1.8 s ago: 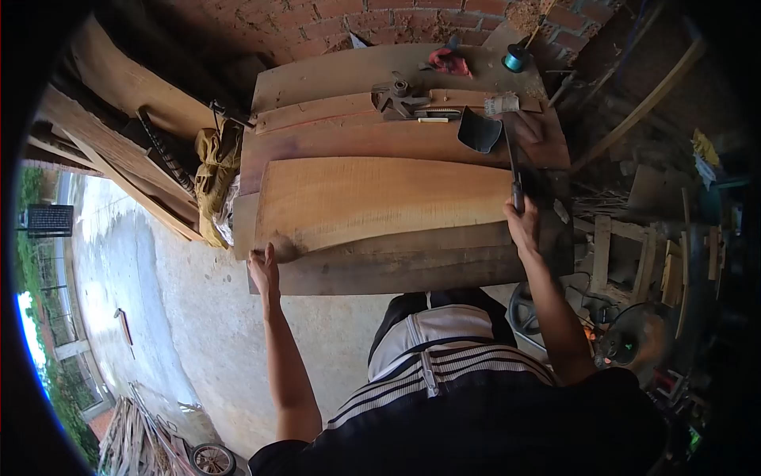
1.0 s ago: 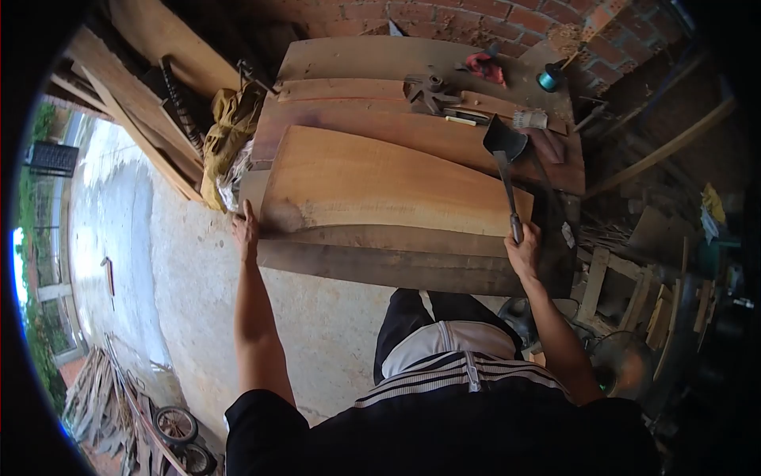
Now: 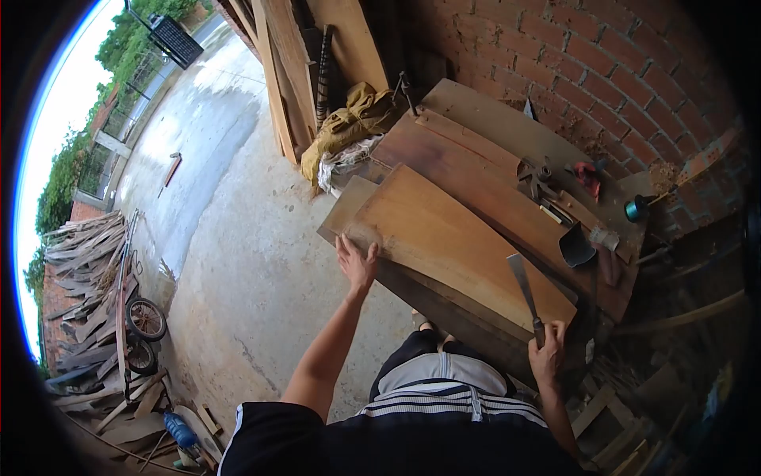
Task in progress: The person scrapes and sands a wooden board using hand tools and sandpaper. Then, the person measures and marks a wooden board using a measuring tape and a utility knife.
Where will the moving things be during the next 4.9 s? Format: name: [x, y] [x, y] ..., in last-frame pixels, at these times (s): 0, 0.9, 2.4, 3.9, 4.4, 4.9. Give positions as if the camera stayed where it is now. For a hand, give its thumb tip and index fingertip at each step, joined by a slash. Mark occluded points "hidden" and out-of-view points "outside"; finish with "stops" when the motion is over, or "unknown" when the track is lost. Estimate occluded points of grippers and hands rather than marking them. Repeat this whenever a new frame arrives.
wide-bladed scraper with wooden handle: [528, 300] [453, 279] [434, 267] [424, 269] [439, 260] [543, 227]
left hand: [375, 244]/[341, 234] [444, 315]/[450, 287] [415, 305]/[416, 283] [398, 276]/[394, 262] [397, 278]/[392, 254] [399, 285]/[395, 254]
right hand: [537, 339]/[543, 327] [471, 299]/[458, 278] [444, 287]/[433, 264] [439, 292]/[428, 269] [456, 292]/[452, 261] [567, 258]/[566, 239]

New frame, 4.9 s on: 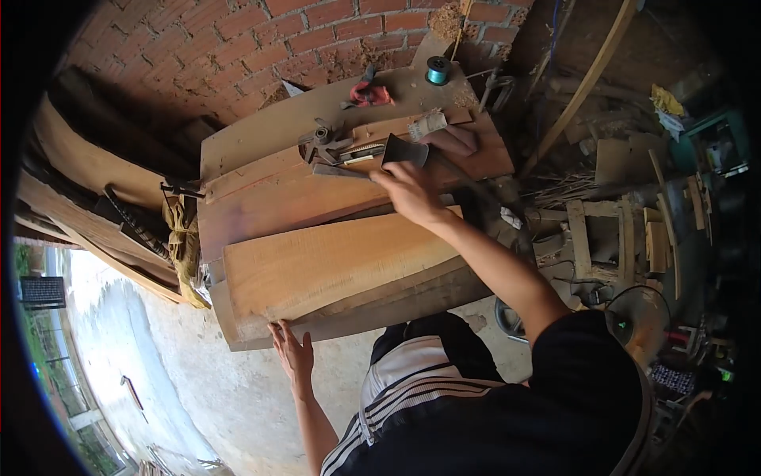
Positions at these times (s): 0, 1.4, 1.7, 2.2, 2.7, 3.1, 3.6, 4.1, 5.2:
long flat metal file: [466, 178] [298, 299] [255, 304] [284, 290] [311, 279] [300, 276] [315, 268] [351, 254] [446, 244]
left hand: [305, 336]/[278, 319] [252, 350]/[239, 331] [258, 348]/[240, 330] [261, 346]/[242, 328] [278, 328]/[263, 307] [282, 325]/[266, 305] [289, 312]/[269, 289] [303, 316]/[277, 284] [298, 313]/[277, 278]
right hand: [396, 185]/[377, 173] [331, 333]/[303, 321] [292, 332]/[269, 320] [315, 322]/[295, 310] [341, 318]/[324, 304] [336, 309]/[316, 295] [357, 302]/[340, 286] [384, 292]/[368, 276] [474, 296]/[464, 272]

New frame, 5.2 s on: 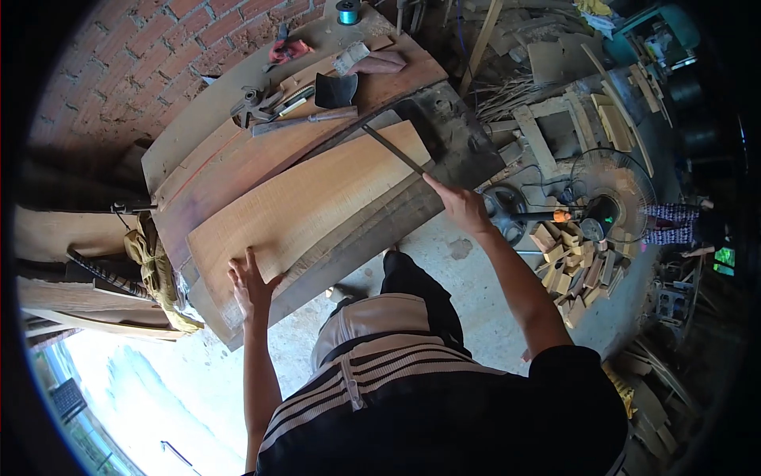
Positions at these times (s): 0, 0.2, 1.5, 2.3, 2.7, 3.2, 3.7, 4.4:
long flat metal file: [402, 155] [342, 173] hidden [411, 111] stops
dark sandpaper sheet: [337, 90] [337, 90] [343, 63] [363, 185] [425, 154] [375, 170] [306, 223] [312, 214]
left hand: [279, 279]/[247, 249] [280, 278]/[248, 248] [287, 266]/[250, 249] [228, 294]/[205, 292] unknown
right hand: [448, 195]/[428, 172] [396, 200]/[371, 183] [347, 83]/[336, 77] [338, 212]/[339, 189] [413, 175]/[405, 153] [365, 198]/[356, 181] [313, 251]/[290, 242] [321, 246]/[296, 230]

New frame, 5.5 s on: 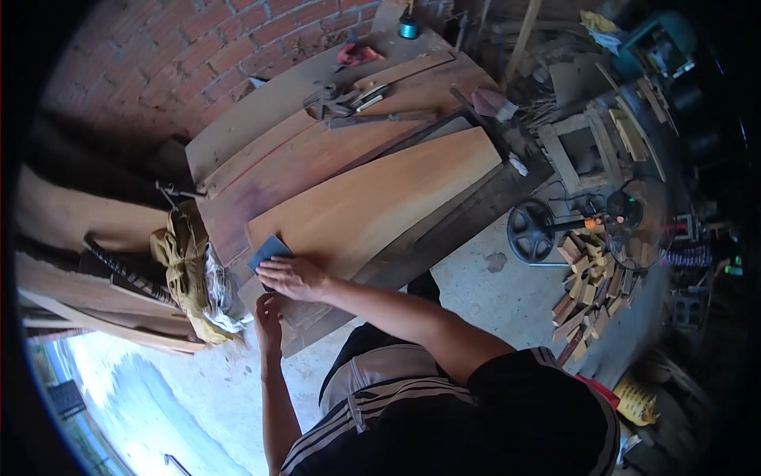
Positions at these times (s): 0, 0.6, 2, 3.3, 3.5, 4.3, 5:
short tapered wooden board: [375, 207] [375, 207] [375, 207] [375, 207] [375, 207] [373, 214] [325, 308]
dark sandpaper sheet: [271, 256] [340, 197] [381, 161] [474, 133] [407, 197] [431, 96] hidden
left hand: [273, 300]/[273, 291] [284, 292]/[269, 290] [307, 308]/[290, 309] [306, 307]/[293, 311] [301, 303]/[291, 309] [294, 316]/[305, 325] [269, 453]/[281, 441]
right hand: [277, 280]/[265, 275] [352, 217]/[334, 203] [368, 182]/[364, 174] [468, 144]/[469, 128] [422, 216]/[408, 201] [483, 123]/[480, 115] [506, 155]/[486, 124]

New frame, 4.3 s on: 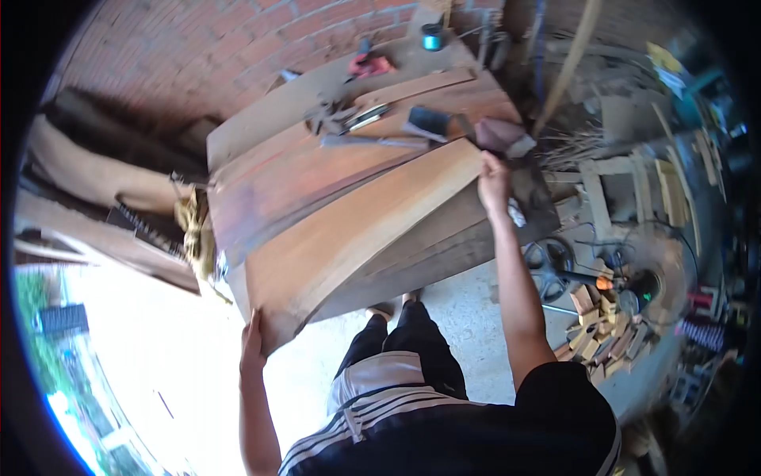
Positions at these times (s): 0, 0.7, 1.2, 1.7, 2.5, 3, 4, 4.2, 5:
short tapered wooden board: [357, 232] [292, 303] [221, 377] [182, 367] [156, 350] [147, 337] [139, 313] [144, 301] [167, 299]
left hand: [254, 311]/[268, 319] [216, 409]/[233, 403] [207, 465]/[220, 461] [202, 447]/[208, 439] [173, 425]/[178, 423] [135, 382]/[138, 378] [114, 314]/[114, 308] [114, 301]/[114, 298] [132, 295]/[134, 292]
right hand: [481, 160]/[482, 149] [357, 261]/[364, 213] [163, 366]/[167, 335] [109, 370]/[107, 355] [124, 369]/[120, 364] [120, 353]/[116, 348] [108, 315]/[106, 309] [116, 301]/[117, 297] [134, 322]/[136, 319]

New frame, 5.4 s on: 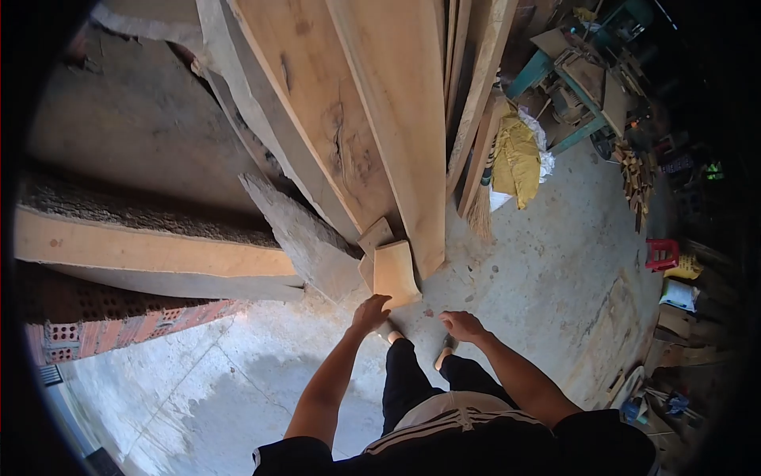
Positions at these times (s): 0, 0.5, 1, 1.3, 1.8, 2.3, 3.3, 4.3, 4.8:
long wooden plank: [398, 83] [345, 25] [371, 47] [365, 56] [492, 48] [646, 257] [598, 206] [611, 110] [599, 104]
left hand: [388, 312]/[390, 296] [382, 88]/[337, 63] [461, 43]/[422, 55] [534, 139]/[470, 121] [663, 227]/[632, 189] unknown
right hand: [444, 323]/[441, 318] [490, 318]/[485, 315] [530, 306]/[526, 304] [532, 286]/[527, 284] [522, 314]/[515, 314] [553, 308]/[529, 321] [647, 224]/[644, 220] [640, 106]/[630, 108] [626, 88]/[619, 90]

